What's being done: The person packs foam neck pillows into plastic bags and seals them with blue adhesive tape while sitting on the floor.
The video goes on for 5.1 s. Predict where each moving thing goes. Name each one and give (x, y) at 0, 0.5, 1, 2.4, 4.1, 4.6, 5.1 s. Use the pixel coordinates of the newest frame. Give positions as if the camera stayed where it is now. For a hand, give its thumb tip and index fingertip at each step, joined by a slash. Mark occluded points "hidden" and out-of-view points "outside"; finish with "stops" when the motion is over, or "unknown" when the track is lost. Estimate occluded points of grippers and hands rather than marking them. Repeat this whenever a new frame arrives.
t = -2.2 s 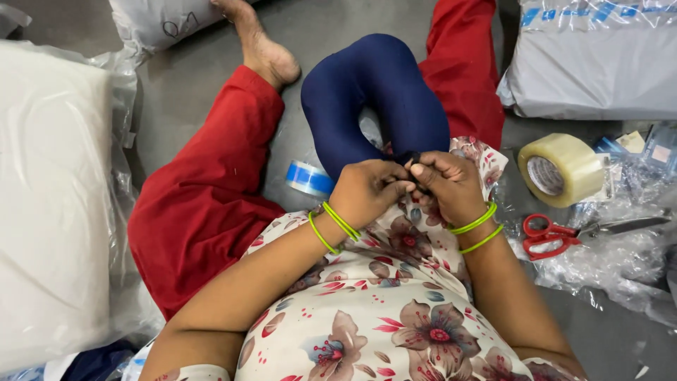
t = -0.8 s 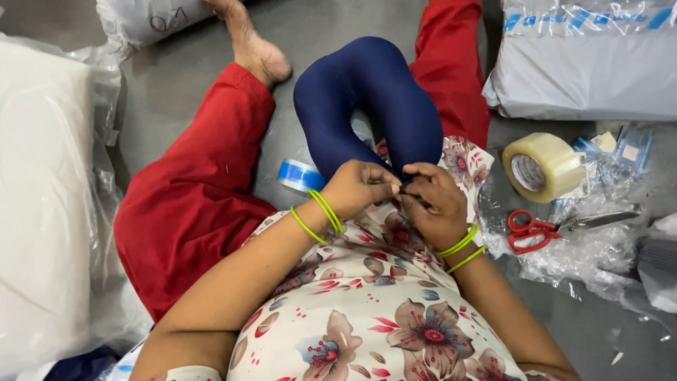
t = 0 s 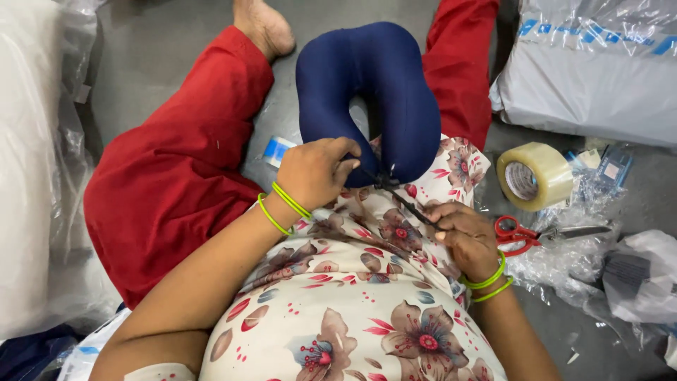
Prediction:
navy blue neck pillow: (367, 91) (366, 89) (368, 83) (340, 111) hidden hidden (392, 106)
translucent white plastic bag: hidden hidden hidden (121, 262) (121, 262) (151, 243) (71, 264)
left hand: (356, 164)/(353, 156) (353, 163)/(349, 156) (356, 188)/(348, 177) (324, 155)/(308, 102) (125, 251)/(130, 242) (188, 261)/(174, 263) (101, 259)/(103, 260)
right hand: (445, 238)/(438, 230) (442, 239)/(441, 236) (439, 232)/(439, 224) (395, 175)/(375, 154) unknown

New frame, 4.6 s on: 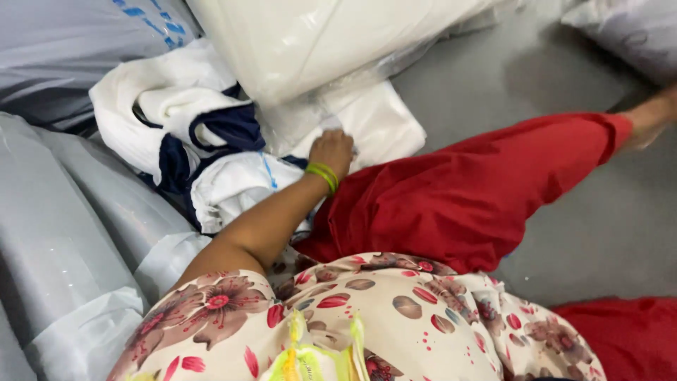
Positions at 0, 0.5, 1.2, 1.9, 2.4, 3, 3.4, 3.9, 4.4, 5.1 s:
navy blue neck pillow: hidden (648, 356) (565, 308) (616, 285) (631, 271) (607, 254) outside stops
translucent white plastic bag: (365, 125) (398, 108) (627, 140) (560, 158) (552, 166) (560, 175) (570, 195) (626, 245) outside (619, 220)
left hand: (353, 160)/(348, 149) (403, 127)/(404, 130) (547, 228)/(557, 226) (528, 163)/(551, 137) (512, 191)/(556, 126) (537, 169)/(542, 164) (480, 261)/(505, 257) (537, 256)/(554, 255) (634, 341)/(650, 335) (543, 380)/(554, 351)

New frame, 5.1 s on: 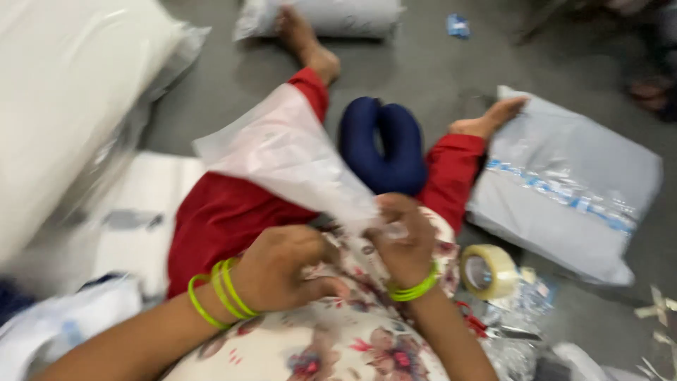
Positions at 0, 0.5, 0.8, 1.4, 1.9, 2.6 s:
translucent white plastic bag: (286, 159) (293, 159) (294, 163) (298, 181) (310, 199) (283, 177)
left hand: (336, 286)/(326, 263) (316, 254)/(320, 247) (314, 255)/(316, 243) (278, 256)/(272, 250) (249, 248)/(241, 245) (275, 229)/(287, 209)
right hand: (366, 230)/(381, 204) (333, 252)/(336, 225) (326, 263)/(326, 232) (373, 235)/(375, 206) (388, 228)/(381, 207) (339, 236)/(330, 214)

